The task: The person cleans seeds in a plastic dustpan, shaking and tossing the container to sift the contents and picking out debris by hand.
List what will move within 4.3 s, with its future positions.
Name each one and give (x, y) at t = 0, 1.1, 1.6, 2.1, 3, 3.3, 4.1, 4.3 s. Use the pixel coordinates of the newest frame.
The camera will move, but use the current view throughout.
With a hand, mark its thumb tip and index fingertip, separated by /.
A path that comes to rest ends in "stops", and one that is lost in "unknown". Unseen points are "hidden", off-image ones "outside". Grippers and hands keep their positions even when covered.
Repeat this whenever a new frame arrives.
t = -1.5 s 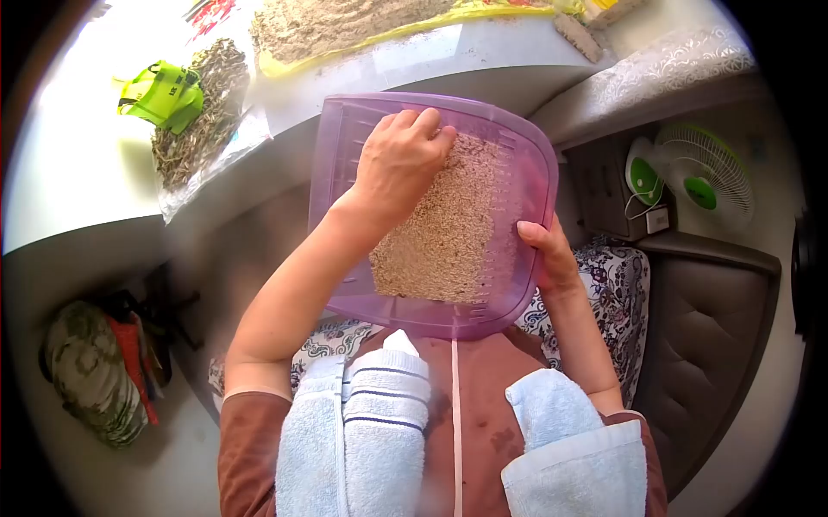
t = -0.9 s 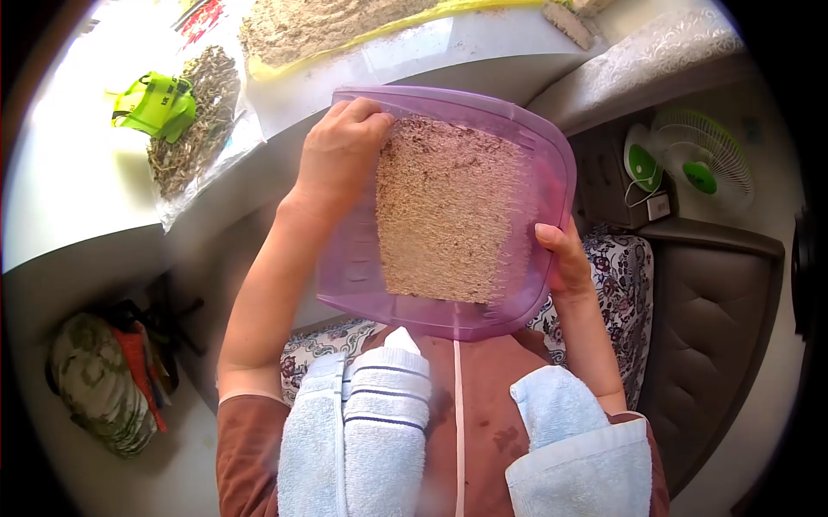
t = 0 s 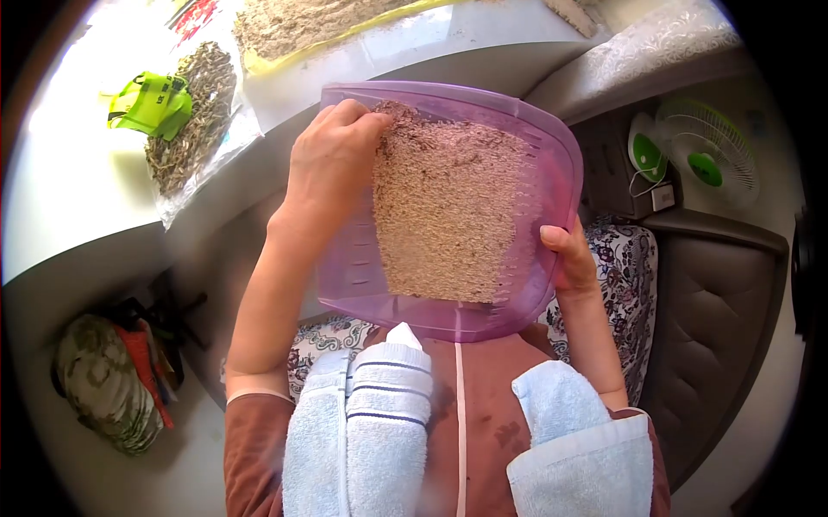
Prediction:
left hand: (380, 132)/(392, 119) (425, 146)/(423, 139) (397, 120)/(395, 116) (389, 127)/(399, 108) (374, 159)/(376, 145) (355, 182)/(359, 165) (340, 169)/(318, 144) (364, 168)/(329, 137)

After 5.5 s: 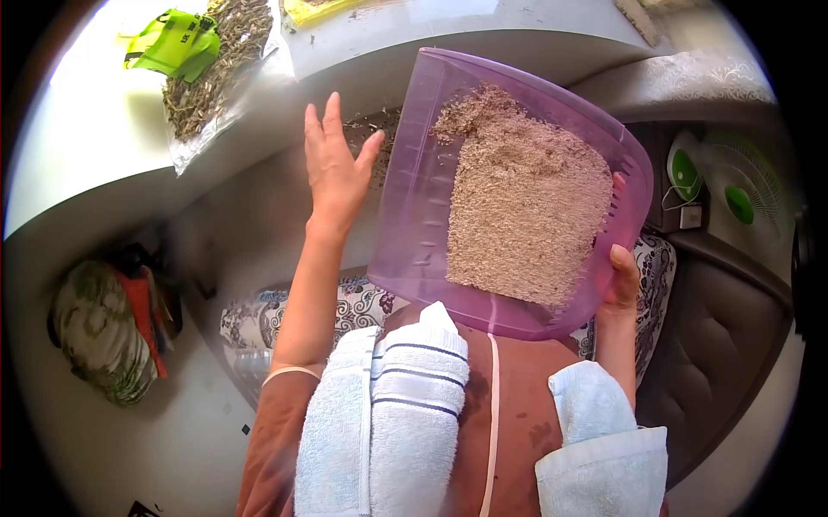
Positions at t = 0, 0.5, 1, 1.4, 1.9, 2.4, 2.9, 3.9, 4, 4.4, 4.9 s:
purple plastic dustpan with seeds: (508, 194) (511, 201) (515, 203) (513, 199) (477, 124) (469, 170) (466, 178) (505, 193) (517, 185) (519, 216) (521, 219)
left hand: (368, 124)/(340, 98) (449, 102)/(417, 74) (407, 81)/(429, 79) (360, 88)/(366, 83) (387, 186)/(396, 154) (346, 145)/(378, 127) (330, 133)/(373, 109) (330, 151)/(356, 105) (318, 162)/(337, 97) (347, 156)/(368, 107) (410, 144)/(407, 101)
right hand: (615, 251)/(601, 194) (612, 253)/(597, 201) (614, 258)/(601, 204) (614, 254)/(599, 198) (576, 204)/(574, 150) (574, 164)/(565, 107) (589, 184)/(577, 135) (633, 248)/(635, 183) (635, 263)/(648, 196) (639, 261)/(640, 198) (613, 244)/(605, 197)

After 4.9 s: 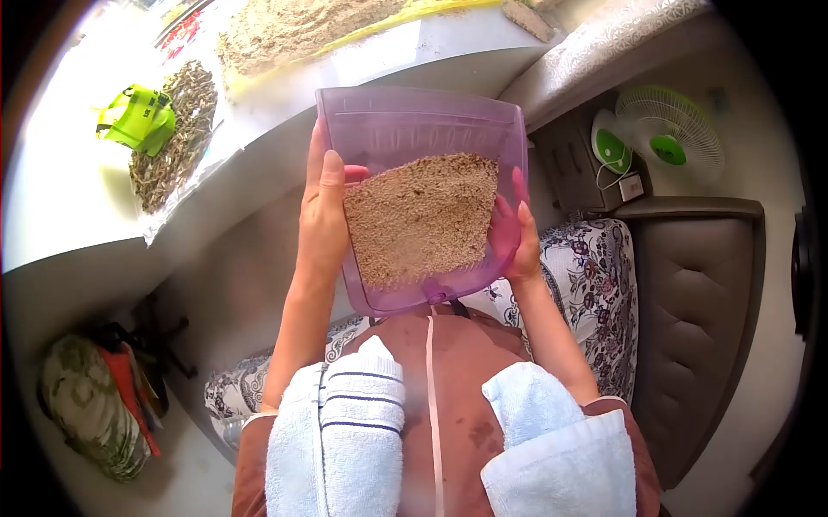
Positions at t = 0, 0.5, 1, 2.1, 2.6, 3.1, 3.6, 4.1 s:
purple plastic dustpan with seeds: (422, 202) (417, 155) (442, 157) (456, 172) (457, 200) (453, 204) (453, 190) (451, 187)
left hand: (316, 159)/(315, 134) (272, 161)/(279, 122) (289, 145)/(301, 111) (312, 147)/(317, 120) (343, 147)/(347, 128) (362, 133)/(361, 113) (354, 147)/(356, 125) (345, 142)/(352, 119)
right hand: (517, 203)/(501, 169) (538, 194)/(532, 150) (567, 196)/(556, 148) (572, 195)/(558, 151) (562, 209)/(552, 171) (547, 213)/(533, 183) (550, 195)/(541, 166) (548, 209)/(542, 176)

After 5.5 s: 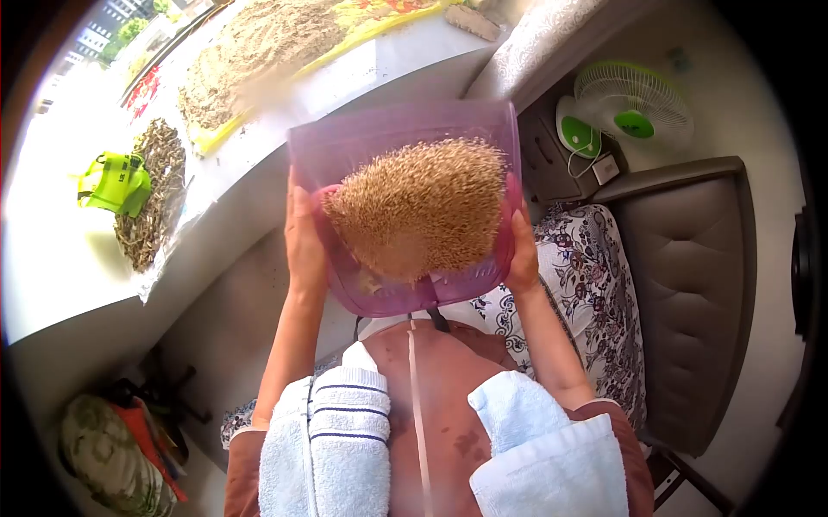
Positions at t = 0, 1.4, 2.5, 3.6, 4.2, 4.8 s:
purple plastic dustpan with seeds: (408, 209) (418, 224) (416, 224) (419, 228) (424, 225) (426, 222)
left hand: (290, 193)/(294, 161) (311, 200)/(313, 176) (313, 199)/(315, 175) (323, 197)/(323, 174) (325, 193)/(330, 172) (321, 193)/(323, 172)
right hand: (520, 212)/(509, 175) (520, 213)/(505, 183) (518, 216)/(503, 186) (519, 220)/(503, 192) (526, 217)/(511, 190) (523, 211)/(509, 182)

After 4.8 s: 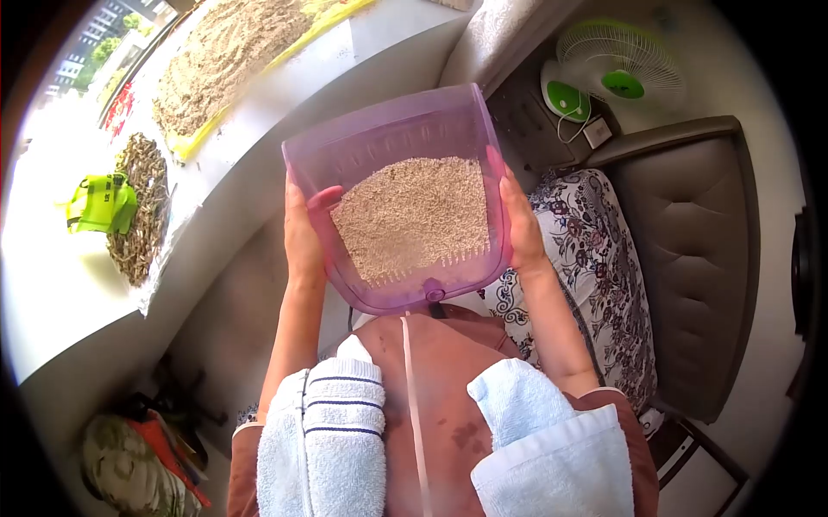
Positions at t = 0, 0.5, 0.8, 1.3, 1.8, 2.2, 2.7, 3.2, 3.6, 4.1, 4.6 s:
purple plastic dustpan with seeds: (401, 202) (403, 207) (409, 159) (418, 161) (411, 190) (409, 196) (412, 183) (422, 202) (435, 167) (446, 141) (432, 171)
left hand: (289, 185)/(292, 163) (295, 186)/(296, 164) (264, 188)/(268, 150) (267, 161)/(266, 127) (290, 167)/(293, 141) (297, 164)/(299, 139) (285, 161)/(289, 131) (318, 165)/(322, 144) (295, 139)/(291, 102) (272, 133)/(274, 93) (291, 130)/(329, 113)
right hand: (505, 181)/(488, 151) (506, 195)/(489, 168) (538, 191)/(523, 143) (550, 162)/(530, 119) (521, 177)/(505, 144) (515, 188)/(501, 158) (532, 199)/(521, 158) (520, 208)/(512, 175) (555, 204)/(546, 159) (590, 204)/(578, 144) (565, 189)/(547, 147)

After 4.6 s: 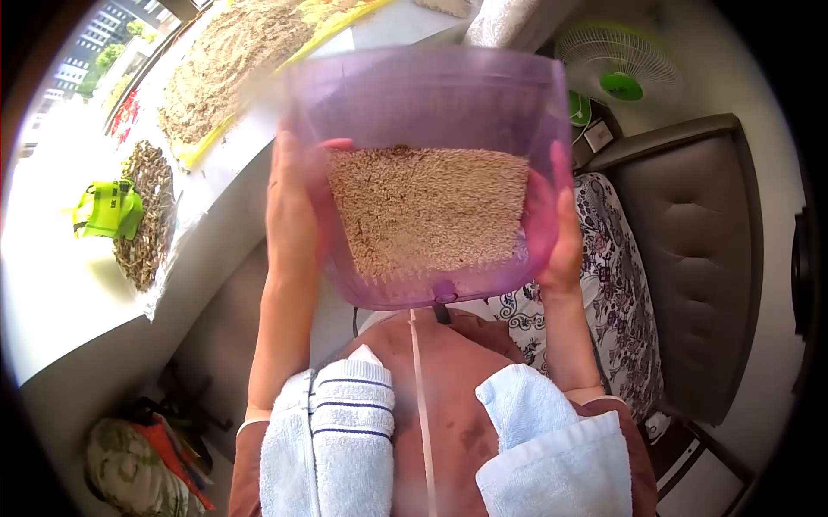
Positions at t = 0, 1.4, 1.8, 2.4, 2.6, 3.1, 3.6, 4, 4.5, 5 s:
purple plastic dustpan with seeds: (427, 178) (421, 201) (429, 205) (426, 201) (421, 210) (422, 220) (424, 205) (431, 160) (428, 184) (418, 182)
left hand: (291, 140)/(327, 124) (308, 163)/(311, 139) (312, 174)/(315, 147) (314, 173)/(321, 146) (313, 157)/(324, 138) (316, 173)/(320, 150) (312, 173)/(317, 148) (281, 141)/(289, 103) (293, 148)/(308, 118) (295, 140)/(308, 115)
right hand: (560, 192)/(542, 152) (529, 197)/(515, 165) (537, 215)/(525, 179) (532, 214)/(522, 177) (528, 200)/(512, 172) (523, 217)/(512, 187) (530, 224)/(521, 186) (570, 213)/(563, 157) (545, 216)/(525, 175) (542, 188)/(525, 151)

